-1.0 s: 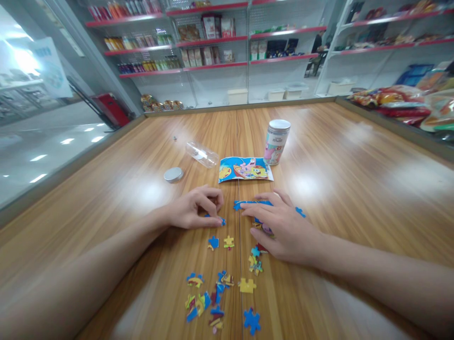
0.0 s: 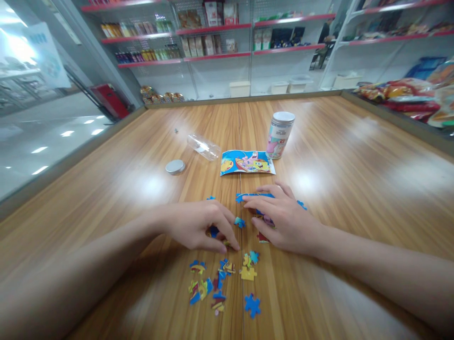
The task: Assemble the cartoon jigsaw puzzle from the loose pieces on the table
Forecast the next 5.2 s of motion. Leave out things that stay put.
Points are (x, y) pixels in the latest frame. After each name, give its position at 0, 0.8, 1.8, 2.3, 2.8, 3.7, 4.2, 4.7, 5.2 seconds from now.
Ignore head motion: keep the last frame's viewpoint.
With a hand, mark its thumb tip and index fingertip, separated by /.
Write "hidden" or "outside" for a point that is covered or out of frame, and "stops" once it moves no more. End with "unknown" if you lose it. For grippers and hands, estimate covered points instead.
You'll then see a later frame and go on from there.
left hand: (228, 254)/(241, 256) (240, 218)/(241, 215) (238, 203)/(247, 200) (238, 202)/(246, 199) (232, 192)/(239, 189) (211, 220)/(220, 205) (213, 231)/(224, 226) (211, 224)/(219, 216) (207, 218)/(216, 216)
right hand: (256, 219)/(247, 210) (267, 207)/(253, 203) (268, 215)/(259, 224) (266, 218)/(262, 230) (275, 204)/(262, 211) (278, 207)/(269, 219) stops

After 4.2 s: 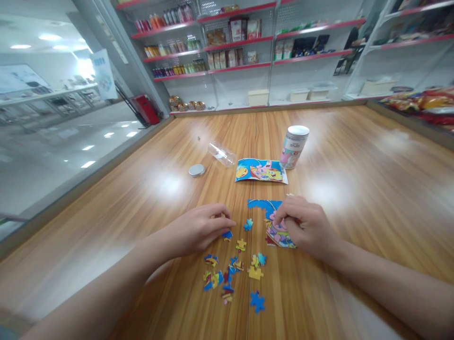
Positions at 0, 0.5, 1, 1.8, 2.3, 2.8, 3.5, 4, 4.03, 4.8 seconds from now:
blue and turquoise puzzle piece: (248, 225) (248, 225) (248, 225) (248, 225) (243, 221) (239, 222) stops
blue patterned puzzle piece: hidden hidden (219, 227) hidden hidden hidden (214, 222) stops
left hand: (226, 230)/(236, 227) (224, 225)/(231, 218) (221, 219)/(229, 218) (232, 227)/(240, 221) (242, 229)/(240, 219) (236, 223)/(239, 218) (208, 202)/(211, 202) (222, 221)/(226, 219) (222, 221)/(226, 219) (209, 215)/(213, 212)

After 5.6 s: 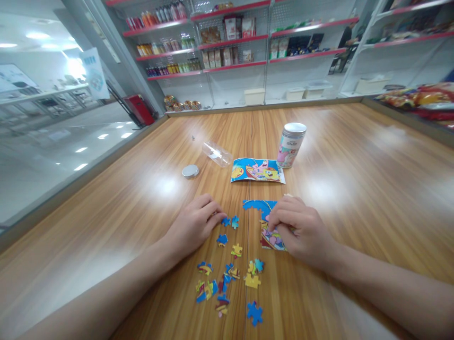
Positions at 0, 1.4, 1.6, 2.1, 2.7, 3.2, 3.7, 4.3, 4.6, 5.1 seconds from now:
blue and turquoise puzzle piece: (235, 222) (235, 222) (235, 222) (235, 222) (235, 222) (235, 222) (235, 222) (235, 222) (210, 233) (222, 233)
small blue puzzle piece: (226, 222) (233, 205) (233, 206) (228, 211) (217, 228) (217, 228) (217, 228) (209, 223) (212, 222) (217, 222)
turquoise puzzle piece: (258, 265) (258, 265) (258, 265) (258, 265) (258, 265) (259, 269) (260, 282) (260, 280) stops
left hand: (224, 215)/(220, 219) (227, 207)/(234, 209) (227, 207)/(229, 205) (224, 214)/(222, 218) (214, 235)/(212, 244) (208, 224)/(207, 229) (204, 232)/(212, 230) (202, 224)/(216, 225) (209, 234)/(220, 235) (224, 210)/(230, 205)
right hand: (279, 221)/(274, 234) (273, 226)/(270, 237) (273, 226)/(270, 237) (274, 226)/(270, 237) (268, 248)/(261, 253) (271, 264)/(260, 272) (274, 277)/(259, 285) (273, 274)/(259, 280) (272, 273)/(259, 279) (270, 269)/(261, 275)

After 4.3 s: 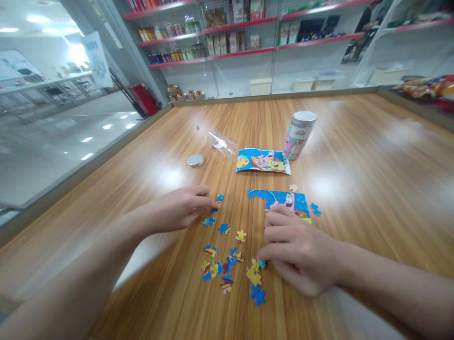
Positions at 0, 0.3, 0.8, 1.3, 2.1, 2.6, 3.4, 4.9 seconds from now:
blue and turquoise puzzle piece: (209, 222) (216, 219) (228, 214) stops
small blue puzzle piece: (214, 210) (217, 209) (222, 209) (226, 209) (234, 197) stops
left hand: (207, 211)/(221, 212) (214, 220)/(225, 222) (229, 198)/(235, 194) (222, 209)/(229, 209) (233, 199)/(230, 197) (216, 175)/(217, 176) (220, 198)/(228, 193) (220, 234)/(231, 232)
right hand: (276, 259)/(263, 264) (275, 258)/(263, 263) (274, 254)/(265, 259) (273, 252)/(265, 258) (273, 251)/(264, 257) (277, 243)/(269, 247) stops

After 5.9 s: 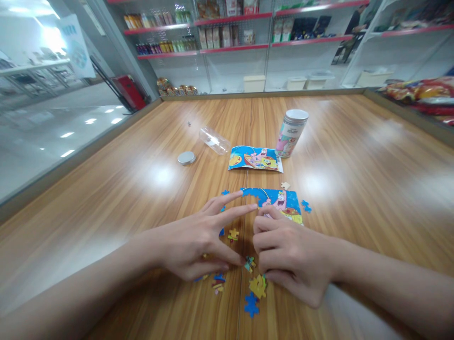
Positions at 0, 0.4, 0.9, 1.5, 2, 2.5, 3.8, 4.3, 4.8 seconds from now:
blue and turquoise puzzle piece: (220, 214) (220, 214) (220, 214) (220, 214) (222, 208) (229, 199) stops
left hand: (225, 266)/(244, 271) (211, 217)/(223, 219) (219, 220)/(220, 220) (211, 197)/(228, 190) (214, 210)/(226, 209) (228, 206)/(231, 192) (213, 200)/(218, 199) (212, 199)/(221, 202) (211, 200)/(220, 203)
right hand: (273, 274)/(273, 276) (265, 262)/(258, 266) (264, 255)/(259, 259) (264, 249)/(260, 254) stops

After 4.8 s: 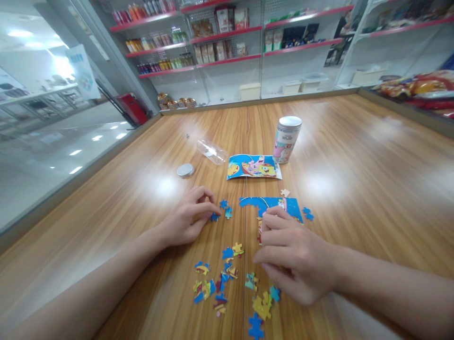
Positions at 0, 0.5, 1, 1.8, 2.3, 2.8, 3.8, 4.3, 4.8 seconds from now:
blue and turquoise puzzle piece: (228, 212) (228, 212) (228, 212) (234, 206) (233, 203) (233, 203) (230, 208) stops
left hand: (211, 213)/(220, 214) (218, 220)/(226, 201) (215, 222)/(230, 210) (222, 229)/(236, 212) (221, 226)/(234, 209) (222, 227)/(234, 209) (211, 220)/(215, 223) (207, 229)/(210, 236) (209, 231)/(214, 232)
right hand: (267, 264)/(264, 269) (267, 264)/(265, 269) (266, 262)/(264, 267) (264, 225)/(256, 222) (260, 231)/(248, 216) (261, 231)/(251, 221) (263, 228)/(254, 229) (272, 232)/(266, 244) (276, 264)/(279, 275)

